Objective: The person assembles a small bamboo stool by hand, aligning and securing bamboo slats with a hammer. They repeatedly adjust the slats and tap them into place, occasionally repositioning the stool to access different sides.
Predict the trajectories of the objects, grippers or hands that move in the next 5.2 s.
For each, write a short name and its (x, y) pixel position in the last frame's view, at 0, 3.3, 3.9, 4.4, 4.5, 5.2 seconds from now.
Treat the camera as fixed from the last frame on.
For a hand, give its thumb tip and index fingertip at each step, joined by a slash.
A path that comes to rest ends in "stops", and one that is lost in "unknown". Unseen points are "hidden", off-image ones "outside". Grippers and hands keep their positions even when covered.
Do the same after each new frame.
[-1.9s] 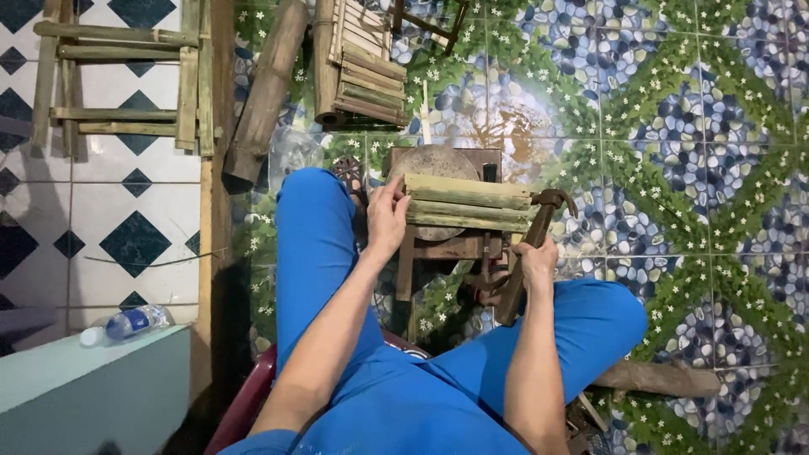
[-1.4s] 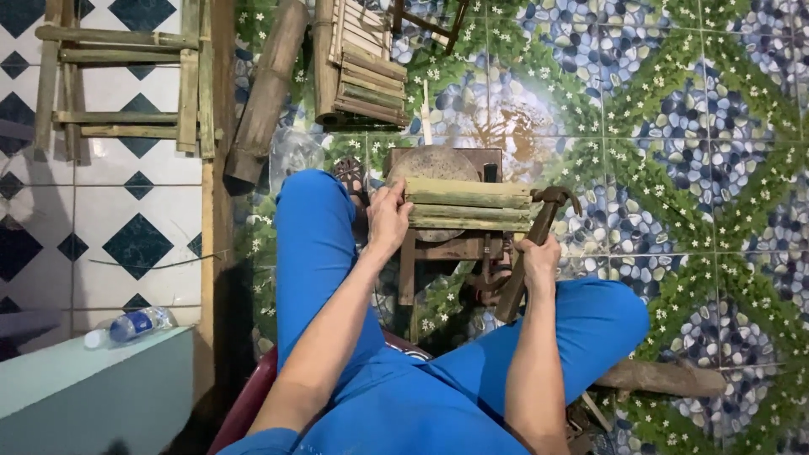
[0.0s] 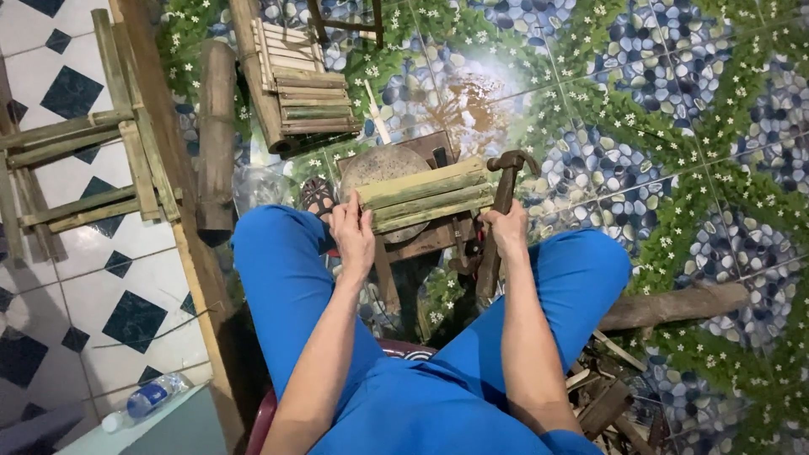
claw hammer with wooden handle: (501, 209) hidden (519, 201) (482, 212) (481, 211) (467, 211)
left hand: (370, 209)/(355, 188) (216, 196)/(208, 188) (333, 188)/(327, 173) (370, 180)/(366, 172) stops

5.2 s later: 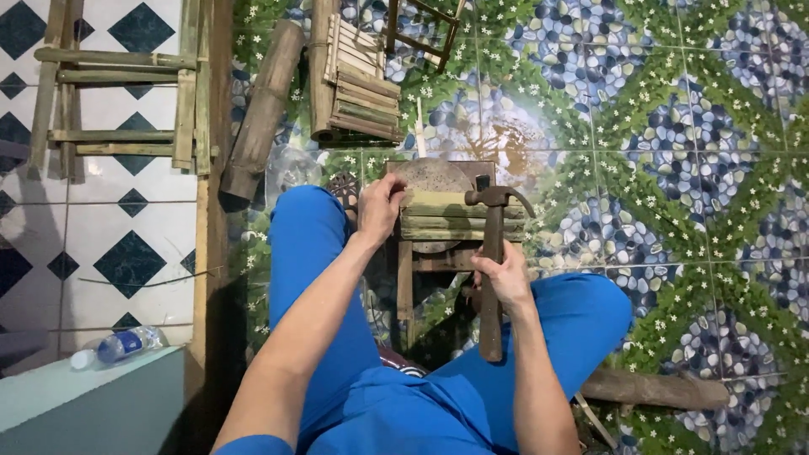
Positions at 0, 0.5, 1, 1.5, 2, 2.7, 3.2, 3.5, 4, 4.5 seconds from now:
claw hammer with wooden handle: (493, 246) (449, 239) stops
left hand: (406, 194)/(405, 185) (403, 190)/(402, 186) (405, 194)/(404, 189) (402, 191)/(403, 187) (406, 191)/(409, 187) (408, 195)/(408, 190) (407, 196)/(405, 191) (403, 192)/(399, 188) (401, 213)/(401, 211) (400, 215)/(401, 214)
right hand: (474, 258)/(479, 252) (437, 249)/(444, 246) (438, 249)/(457, 230) (438, 251)/(456, 232) (438, 250)/(455, 232) (437, 249)/(452, 231) (437, 248)/(445, 239) (436, 247)/(442, 245) (436, 249)/(452, 232) (437, 250)/(454, 231)

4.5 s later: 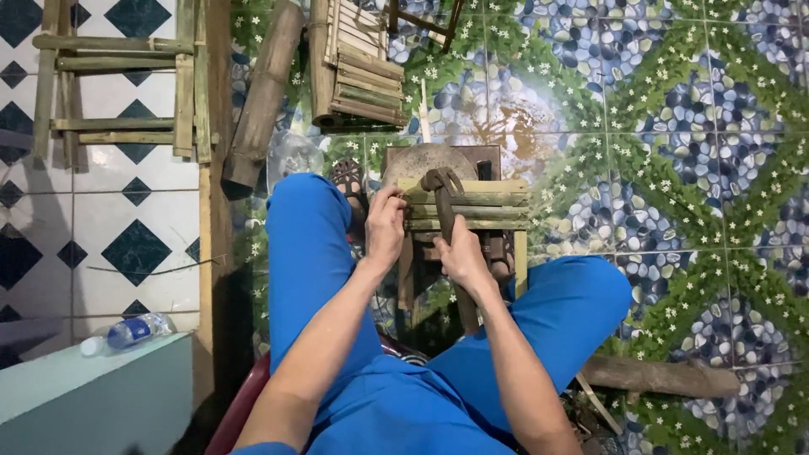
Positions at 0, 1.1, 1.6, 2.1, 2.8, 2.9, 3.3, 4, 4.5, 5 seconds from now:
left hand: (403, 205)/(404, 204) (406, 180)/(404, 179) (408, 184)/(407, 181) (413, 184)/(417, 177) (425, 252)/(428, 249) (422, 265)/(427, 262) (418, 268)/(423, 265) (416, 267)/(426, 263) (417, 267)/(426, 264) (404, 204)/(403, 193)

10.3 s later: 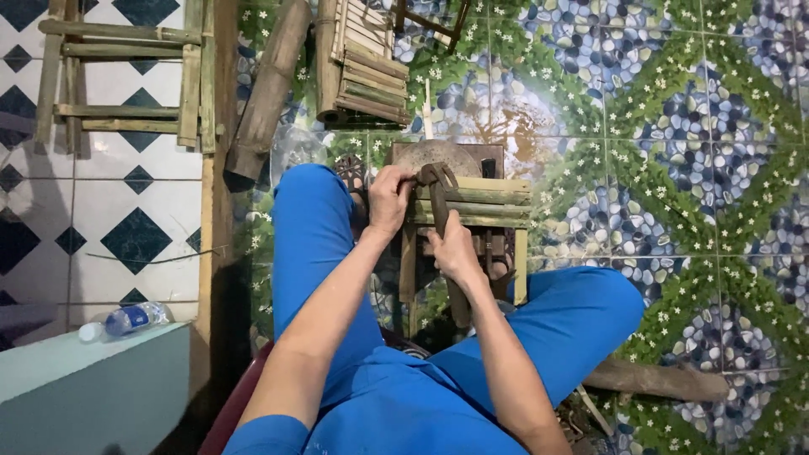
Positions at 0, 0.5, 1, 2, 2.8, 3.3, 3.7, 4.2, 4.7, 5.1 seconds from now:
claw hammer with wooden handle: (442, 222) (442, 221) (444, 220) (447, 210) (450, 207) (446, 216) stops

